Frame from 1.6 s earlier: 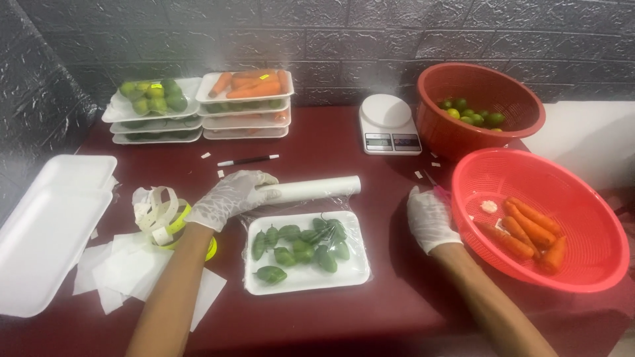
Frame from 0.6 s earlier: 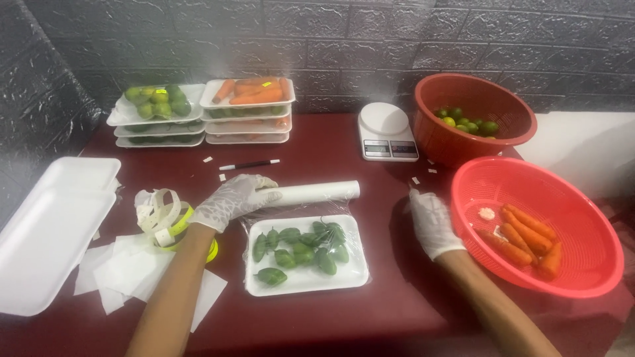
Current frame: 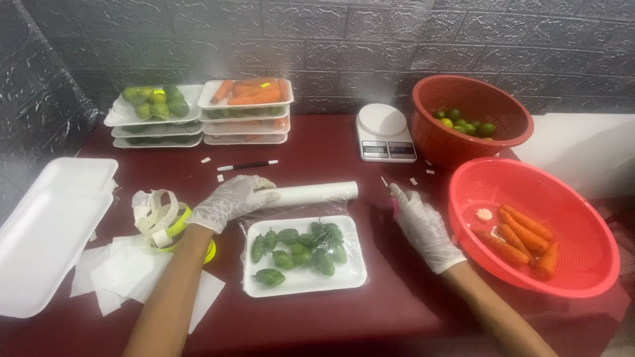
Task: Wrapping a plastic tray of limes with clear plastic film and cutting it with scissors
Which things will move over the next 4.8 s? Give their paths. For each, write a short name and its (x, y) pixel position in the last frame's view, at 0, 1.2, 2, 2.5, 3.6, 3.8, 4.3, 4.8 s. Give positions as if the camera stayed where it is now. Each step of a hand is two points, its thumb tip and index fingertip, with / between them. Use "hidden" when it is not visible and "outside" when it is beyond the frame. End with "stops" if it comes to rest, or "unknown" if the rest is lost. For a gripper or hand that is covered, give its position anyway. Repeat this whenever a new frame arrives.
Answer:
pink-handled scissors: (394, 198) (358, 191) (361, 197) (351, 193) (306, 195) (305, 197) (291, 195) (275, 199)
left hand: (278, 196)/(278, 188) (281, 195)/(278, 186) (282, 192)/(278, 185) (281, 192)/(277, 186) (282, 189)/(279, 185) (281, 187)/(279, 182) (277, 188)/(277, 182) (266, 174)/(270, 169)
right hand: (392, 207)/(400, 200) (355, 203)/(352, 193) (364, 211)/(356, 194) (352, 207)/(342, 196) (307, 205)/(308, 190) (309, 202)/(311, 194) (289, 202)/(296, 195) (273, 208)/(280, 201)

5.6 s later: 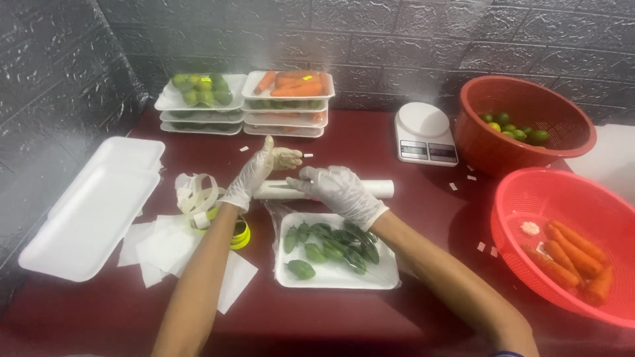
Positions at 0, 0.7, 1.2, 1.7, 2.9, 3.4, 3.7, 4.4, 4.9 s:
white foam tray of green produce: (336, 251) (336, 251) (338, 249) (337, 247) (324, 254) (321, 258) (321, 258) (319, 252) (317, 253)
roll of clear plastic film: (323, 189) (327, 183) (329, 165) stops
pink-handled scissors: (304, 184) (384, 191) (397, 206) (397, 204) (420, 207) stops
piece of clear plastic film: hidden (338, 246) (338, 247) (337, 245) (326, 252) (323, 255) (324, 255) (325, 246) (322, 246)
left hand: (267, 133)/(302, 154) (300, 166)/(299, 161) (354, 200)/(356, 199) (353, 204)/(354, 201) (364, 218)/(366, 212) (371, 228)/(369, 227) (380, 221)/(378, 218) (372, 214)/(374, 200) (380, 204)/(376, 187)
right hand: (308, 197)/(299, 186) (393, 206)/(391, 197) (397, 214)/(400, 208) (383, 212)/(385, 216) (371, 219)/(376, 220) (369, 219)/(370, 214) (369, 218)/(371, 213) (364, 234)/(368, 208) (367, 226)/(371, 204)

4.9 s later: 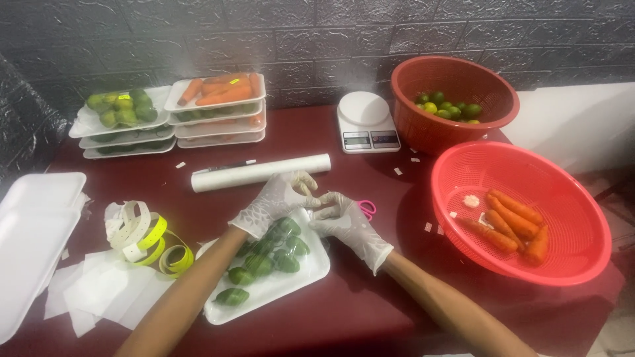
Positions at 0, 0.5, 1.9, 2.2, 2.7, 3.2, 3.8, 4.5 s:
white foam tray of green produce: (264, 266) (265, 266) (274, 275) (272, 274) stops
piece of clear plastic film: (274, 256) (275, 257) (281, 267) stops
left hand: (320, 205)/(317, 187) (319, 210)/(316, 198) (318, 209)/(316, 198) (308, 218)/(308, 204) (307, 214)/(307, 206) (315, 214)/(315, 209) (316, 208)/(316, 205) (297, 211)/(293, 212)
right hand: (310, 230)/(314, 205) (309, 220)/(315, 199) (304, 235)/(310, 224) (303, 234)/(308, 220) (300, 228)/(304, 219) (299, 231)/(300, 220) (301, 235)/(301, 226) (300, 224)/(304, 221)

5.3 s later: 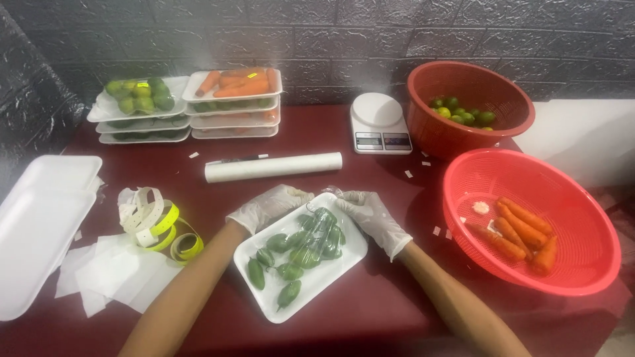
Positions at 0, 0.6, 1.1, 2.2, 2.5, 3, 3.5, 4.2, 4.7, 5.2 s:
white foam tray of green produce: (301, 256) (303, 264) (305, 260) (299, 256) (292, 256) (290, 267) (275, 216) (285, 237) stops
piece of clear plastic film: (311, 246) (313, 249) (315, 249) (311, 249) (304, 249) (309, 258) (349, 208) (418, 177) (341, 196) (330, 202)
left hand: (321, 203)/(318, 211) (330, 230)/(329, 226) (317, 217)/(320, 212) (326, 210)/(322, 215) (319, 213)/(315, 217) (313, 222)/(311, 218) (284, 180)/(279, 174) (305, 200)/(305, 187) (299, 170)/(320, 167) (336, 210)/(337, 196)
right hand: (333, 203)/(334, 202) (332, 203)/(334, 202) (334, 200)/(333, 202) (319, 202)/(315, 205) (314, 208)/(314, 212) (321, 210)/(319, 211) (387, 173)/(369, 190) (392, 168)/(397, 155) (321, 247)/(313, 235) (326, 216)/(331, 193)

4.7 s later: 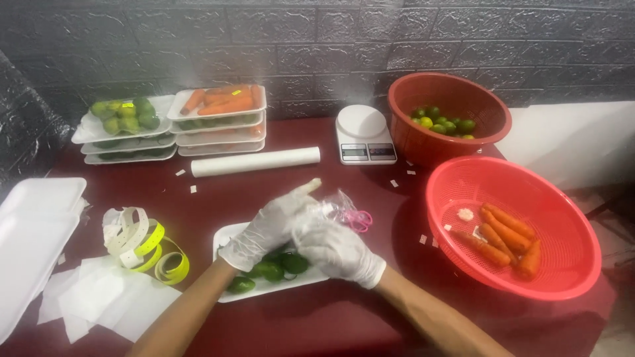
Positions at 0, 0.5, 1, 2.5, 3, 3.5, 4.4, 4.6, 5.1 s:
white foam tray of green produce: (272, 259) (272, 259) (272, 259) (272, 259) (272, 259) (264, 225) (366, 205) (369, 210) (369, 210)
piece of clear plastic film: (328, 212) (317, 220) (314, 208) hidden (137, 195) stops
left hand: (285, 188)/(306, 184) (324, 226)/(324, 213) (320, 216)/(318, 210) (183, 177)/(159, 172) (264, 211)/(265, 203) (250, 202)/(251, 203) (334, 213)/(329, 211) (331, 200)/(337, 205) (274, 176)/(272, 148)
right hand: (310, 263)/(303, 252) (313, 233)/(317, 211) (326, 221)/(322, 208) (331, 216)/(329, 199) (327, 216)/(321, 209) (385, 203)/(370, 199) (311, 232)/(309, 220) (310, 249)/(306, 244) (306, 249)/(302, 238)

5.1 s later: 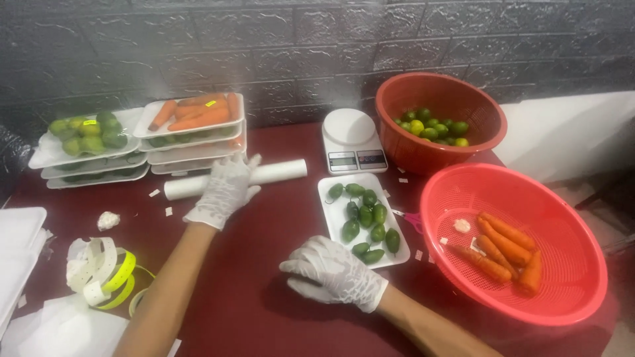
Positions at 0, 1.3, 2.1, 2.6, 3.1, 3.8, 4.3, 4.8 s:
roll of clear plastic film: (236, 178) (209, 197) (191, 176) (199, 172) (258, 195) (231, 187) (221, 203) (218, 216)
left hand: (255, 189)/(251, 159) (252, 185)/(245, 156) (245, 160)/(229, 129) (242, 154)/(228, 133) (266, 214)/(278, 152) (269, 184)/(240, 106) (263, 208)/(257, 142) (273, 214)/(263, 152)
right hand: (287, 277)/(282, 266) (234, 141)/(249, 122) (256, 126)/(257, 121) (250, 130)/(255, 126) (275, 107)/(239, 122) (230, 152)/(252, 98) (236, 174)/(231, 143) (236, 172)/(234, 141)

